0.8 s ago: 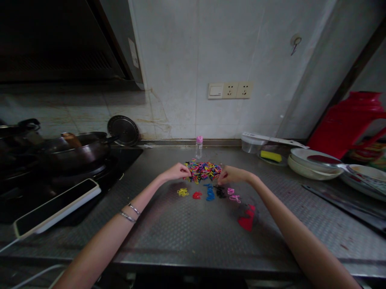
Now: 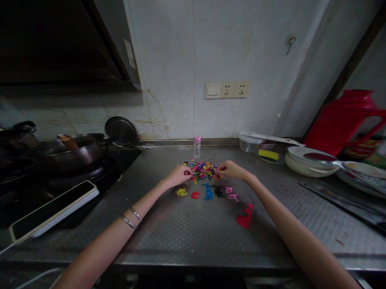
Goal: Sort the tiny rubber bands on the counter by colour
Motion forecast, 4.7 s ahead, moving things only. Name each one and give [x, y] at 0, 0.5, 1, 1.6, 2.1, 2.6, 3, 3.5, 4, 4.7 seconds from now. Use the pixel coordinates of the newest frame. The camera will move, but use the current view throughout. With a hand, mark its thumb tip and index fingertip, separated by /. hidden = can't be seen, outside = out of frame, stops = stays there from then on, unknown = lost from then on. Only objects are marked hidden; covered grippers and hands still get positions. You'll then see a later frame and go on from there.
blue rubber band: [194, 175] [207, 189] hidden hidden hidden hidden hidden hidden hidden hidden
blue rubber band: hidden hidden hidden [221, 169] [201, 181] hidden hidden hidden hidden hidden
red rubber band: hidden hidden hidden hidden hidden [193, 180] [195, 183] [194, 189] stops
left hand: [192, 176]/[193, 177] [206, 191]/[208, 190] [199, 175]/[199, 176] [195, 172]/[195, 173] [191, 175]/[191, 176] [191, 181]/[195, 181] [192, 181]/[195, 183] [184, 182]/[187, 184] [183, 185]/[185, 186] [181, 180]/[183, 182]
right hand: [218, 172]/[218, 176] [221, 177]/[221, 179] [225, 177]/[223, 180] [222, 173]/[222, 175] [206, 185]/[203, 187] [205, 182]/[201, 185] [207, 179]/[204, 181] [204, 178]/[200, 177] [200, 179]/[199, 177] [200, 176]/[200, 178]

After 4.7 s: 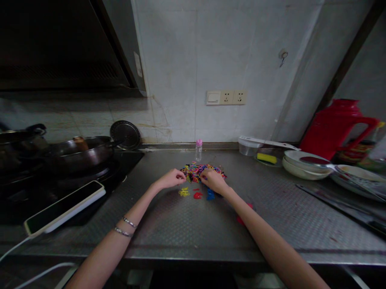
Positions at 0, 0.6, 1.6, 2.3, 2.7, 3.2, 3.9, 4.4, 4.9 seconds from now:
yellow rubber band: hidden hidden [184, 178] [186, 186] hidden hidden hidden hidden hidden
right hand: [202, 178]/[201, 179] [199, 179]/[198, 180] [196, 182]/[193, 182] [205, 175]/[203, 175] [214, 172]/[212, 172] [224, 176]/[222, 175] [223, 177]/[223, 177] [226, 176]/[222, 175] [225, 173]/[223, 172]

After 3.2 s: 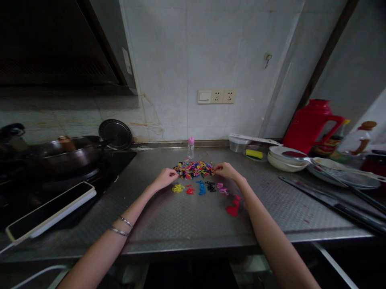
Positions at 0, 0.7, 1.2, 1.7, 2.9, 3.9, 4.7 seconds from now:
red rubber band: hidden hidden hidden [216, 167] [190, 179] hidden hidden
left hand: [178, 175]/[178, 179] [177, 176]/[178, 179] [177, 176]/[178, 179] [177, 176]/[178, 179] [178, 177]/[179, 176] [185, 169]/[185, 170] [195, 169]/[196, 170]
right hand: [215, 172]/[213, 171] [215, 173]/[215, 173] [217, 172]/[214, 171] [216, 169]/[215, 168] [194, 182]/[191, 181] [205, 168]/[203, 169] [198, 172]/[195, 166]

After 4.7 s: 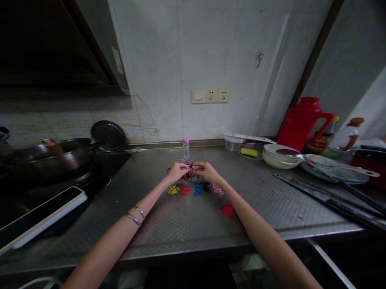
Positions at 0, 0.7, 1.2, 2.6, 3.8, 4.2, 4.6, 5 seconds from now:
black rubber band: [189, 169] [203, 183] hidden hidden hidden hidden hidden hidden
black rubber band: hidden hidden hidden hidden hidden hidden [174, 171] [198, 176]
left hand: [191, 170]/[191, 171] [202, 182]/[204, 183] [188, 178]/[188, 179] [184, 183]/[185, 184] [169, 174]/[170, 176] [169, 178]/[170, 179] [172, 173]/[173, 174] [197, 177]/[198, 178]
right hand: [193, 173]/[191, 166] [207, 164]/[203, 161] [206, 165]/[202, 163] [201, 177]/[200, 178] [210, 179]/[206, 180] [208, 175]/[205, 176] [211, 170]/[207, 170] [213, 174]/[212, 174]

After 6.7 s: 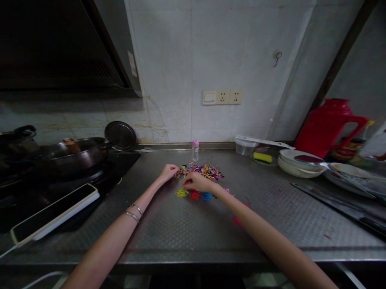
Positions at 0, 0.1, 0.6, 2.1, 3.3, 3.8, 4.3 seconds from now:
left hand: [178, 169]/[180, 171] [178, 170]/[180, 171] [178, 177]/[178, 177] [175, 174]/[176, 174] [180, 181]/[180, 182] [179, 176]/[179, 178] [180, 174]/[179, 176]
right hand: [184, 189]/[183, 189] [183, 190]/[181, 189] [209, 166]/[206, 165] [216, 169]/[213, 168] [222, 176]/[220, 178] stops

